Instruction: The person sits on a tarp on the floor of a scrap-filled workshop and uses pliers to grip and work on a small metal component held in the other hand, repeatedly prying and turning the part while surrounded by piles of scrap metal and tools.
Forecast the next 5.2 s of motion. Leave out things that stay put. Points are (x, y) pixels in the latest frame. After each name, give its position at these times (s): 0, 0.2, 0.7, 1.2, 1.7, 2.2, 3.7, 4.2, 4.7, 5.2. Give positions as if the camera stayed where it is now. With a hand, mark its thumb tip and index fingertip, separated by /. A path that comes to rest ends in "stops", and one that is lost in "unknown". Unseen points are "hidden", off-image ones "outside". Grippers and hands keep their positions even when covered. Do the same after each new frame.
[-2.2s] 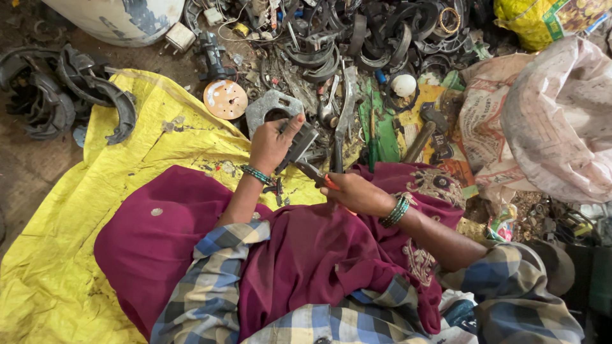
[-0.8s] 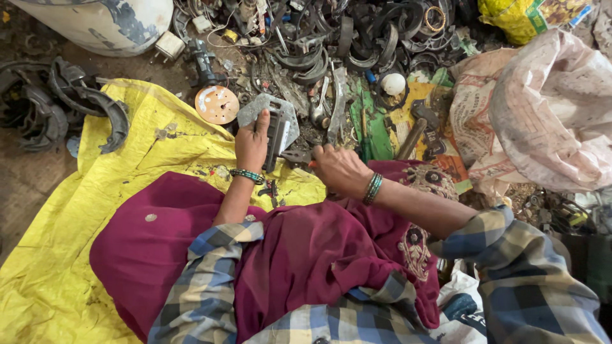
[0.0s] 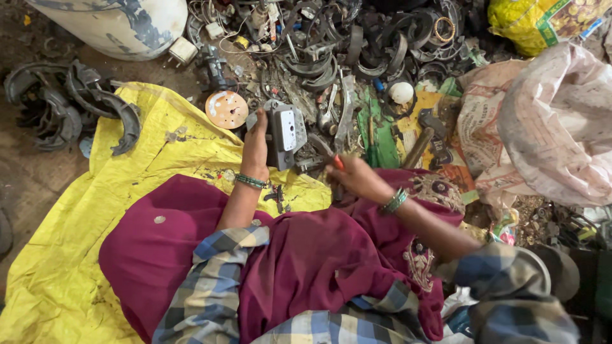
grey finned metal component with white plate: (282, 137) (289, 138) (283, 143) (291, 144) (298, 144) (301, 145) (333, 159) (338, 156) (334, 158) (331, 166)
orange-handled pliers: (334, 159) (331, 169) (311, 197) (311, 191) (315, 191) (318, 190) (347, 189) (369, 181) (374, 180) (376, 184)
left hand: (259, 111)/(277, 120) (262, 117)/(280, 119) (259, 114)/(275, 128) (276, 115)/(277, 139) (293, 123)/(293, 139) (296, 124)/(298, 141) (332, 140)/(329, 148) (335, 127)/(328, 144) (329, 130)/(326, 136) (337, 141)/(325, 133)
right hand: (326, 167)/(332, 171) (321, 174)/(314, 178) (306, 204)/(308, 214) (304, 196)/(312, 211) (309, 198)/(313, 211) (313, 196)/(317, 211) (345, 198)/(353, 197) (369, 189)/(378, 185) (382, 184)/(390, 176) (382, 191)/(389, 180)

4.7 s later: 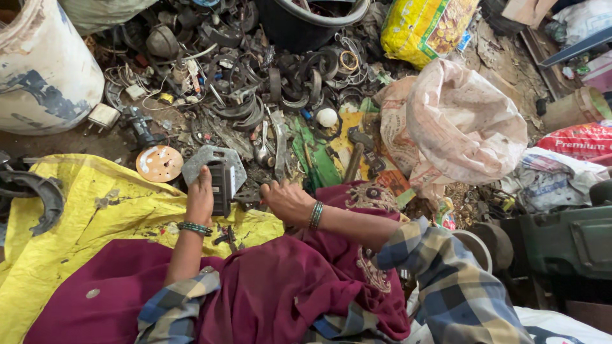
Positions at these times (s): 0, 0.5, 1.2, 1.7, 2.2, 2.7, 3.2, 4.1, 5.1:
grey finned metal component with white plate: (221, 187) (220, 195) (241, 186) (253, 184) (232, 176) (195, 177) (209, 202) (209, 200) (203, 202)
orange-handled pliers: (258, 198) (261, 201) (283, 189) (296, 186) (283, 182) (256, 223) (245, 234) (239, 236) (242, 222)
left hand: (205, 163)/(212, 168) (216, 172)/(210, 166) (243, 216)/(234, 163) (255, 206)/(251, 169) (239, 193)/(227, 163) (184, 186)/(190, 170) (182, 176)/(211, 183) (197, 181)/(200, 200) (197, 182)/(205, 193)
right hand: (267, 200)/(272, 191) (267, 206)/(272, 195) (291, 196)/(294, 185) (303, 206)/(308, 184) (287, 190)/(294, 183) (248, 232)/(255, 242) (239, 242)/(235, 253) (234, 242)/(233, 254) (238, 232)/(252, 242)

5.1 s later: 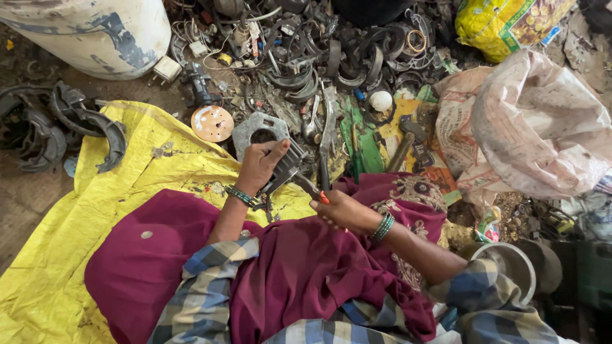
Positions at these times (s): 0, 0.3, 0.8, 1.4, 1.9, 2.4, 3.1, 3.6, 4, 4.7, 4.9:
grey finned metal component with white plate: (285, 165) (281, 161) (275, 159) (282, 162) (288, 169) (279, 164) (273, 161) (275, 154) (278, 154) (282, 158) (282, 160)
orange-handled pliers: (318, 194) (314, 186) (316, 192) (318, 196) (321, 199) (315, 182) (317, 157) (317, 187) stops
left hand: (286, 143)/(285, 156) (283, 138)/(279, 157) (264, 129)/(264, 157) (279, 138)/(279, 157) (292, 146)/(285, 162) (279, 139)/(276, 157) (253, 127)/(270, 157) (253, 122)/(278, 144) (264, 123)/(274, 150) (281, 131)/(280, 155) (286, 134)/(283, 152)
right hand: (313, 204)/(325, 216) (313, 192)/(325, 192) (309, 200)/(308, 203) (311, 202)/(326, 220) (315, 208)/(325, 219) (313, 190)/(321, 188) (323, 163)/(328, 155) (309, 196)/(316, 207) (310, 194)/(315, 207) (309, 198)/(316, 209) (310, 200)/(315, 212)

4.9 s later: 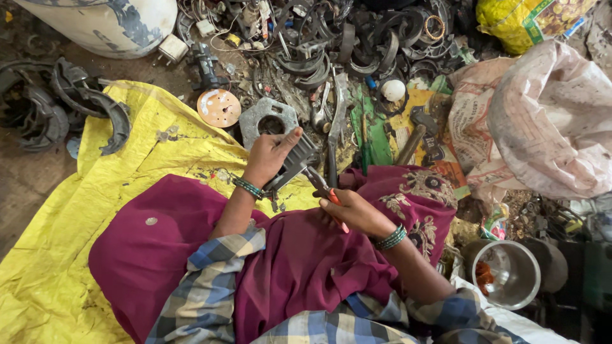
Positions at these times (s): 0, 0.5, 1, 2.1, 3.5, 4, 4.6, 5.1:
grey finned metal component with white plate: (294, 160) (295, 162) (278, 156) (273, 162) (292, 163) (289, 168) (282, 166) (278, 165)
orange-handled pliers: (328, 193) (325, 194) (313, 175) (313, 154) (327, 195) (323, 200) (317, 189) (312, 181)
left hand: (299, 132)/(294, 150) (301, 138)/(285, 159) (274, 127)/(264, 156) (249, 130)/(275, 141) (292, 139)/(287, 155) (289, 144)/(279, 158) (283, 139)/(282, 152) (278, 136)/(271, 159)
right hand: (322, 201)/(326, 214) (317, 202)/(325, 213) (310, 183)/(321, 183) (327, 154)/(326, 136) (322, 204)/(322, 212) (318, 210)/(326, 223) (313, 202)/(323, 207) (318, 189)/(323, 184)

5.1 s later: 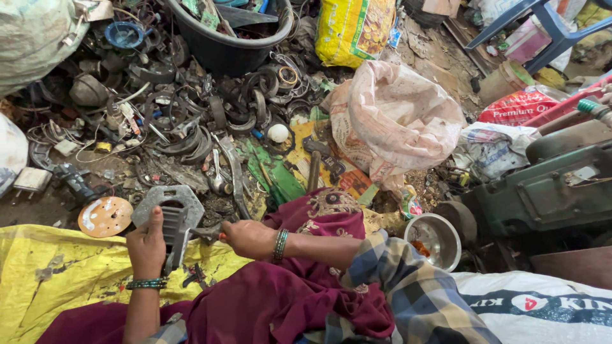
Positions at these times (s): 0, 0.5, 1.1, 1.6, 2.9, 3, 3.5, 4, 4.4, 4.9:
grey finned metal component with white plate: (173, 235) (170, 231) (172, 219) (176, 216) (176, 224) (174, 224) (175, 229) (202, 228) (239, 233) (264, 215)
orange-handled pliers: (216, 234) (215, 216) (215, 238) (216, 238) (223, 233) (220, 230) (214, 219) (264, 217) (287, 223) (298, 214)
left hand: (159, 209)/(166, 232) (144, 203)/(162, 234) (136, 199)/(167, 210) (151, 199)/(169, 216) (157, 206)/(163, 226) (154, 205)/(160, 227) (141, 204)/(160, 229) (191, 205)/(202, 215) (228, 218)/(233, 217) (249, 207)/(263, 200)
right hand: (224, 239)/(229, 232) (227, 213)/(219, 199) (214, 247)/(207, 249) (213, 245)/(205, 250) (223, 242)/(236, 239) (220, 239)/(229, 234) (218, 220)/(217, 211) (254, 218)/(256, 227) (277, 227)/(283, 238) (291, 218)/(293, 226)

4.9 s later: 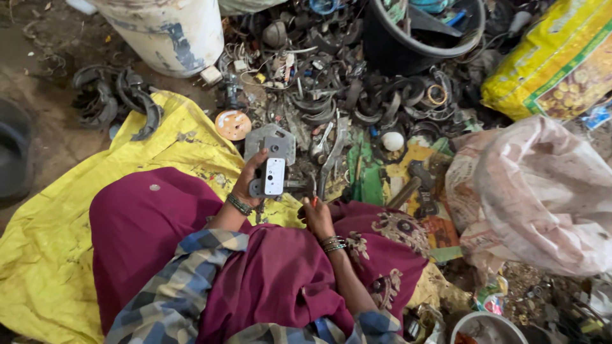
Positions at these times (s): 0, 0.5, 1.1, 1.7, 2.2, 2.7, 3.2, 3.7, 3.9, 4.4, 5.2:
grey finned metal component with white plate: (273, 167) (252, 125) (238, 121) (250, 127) (254, 125) (254, 129) (254, 131) (248, 140) (234, 138) (211, 138) (219, 139)
orange-handled pliers: (313, 198) (288, 165) (271, 162) (274, 156) (274, 160) (271, 164) (270, 167) (264, 167) (257, 164) (245, 153) (248, 168)
left hand: (263, 151)/(281, 156) (249, 107)/(257, 116) (229, 99)/(247, 108) (254, 111)/(258, 119) (258, 112)/(266, 111) (262, 119)/(265, 116) (265, 124)/(267, 120) (259, 130)/(257, 125) (245, 125)/(243, 124) (213, 114)/(211, 123) (221, 114)/(227, 131)
right hand: (303, 196)/(302, 205) (282, 166)/(280, 175) (268, 162)/(266, 167) (271, 157)/(266, 161) (269, 164)/(271, 170) (267, 169)/(271, 177) (267, 170)/(264, 181) (259, 172)/(268, 187) (249, 168)/(261, 180) (242, 158)/(253, 156) (238, 175)/(241, 188)

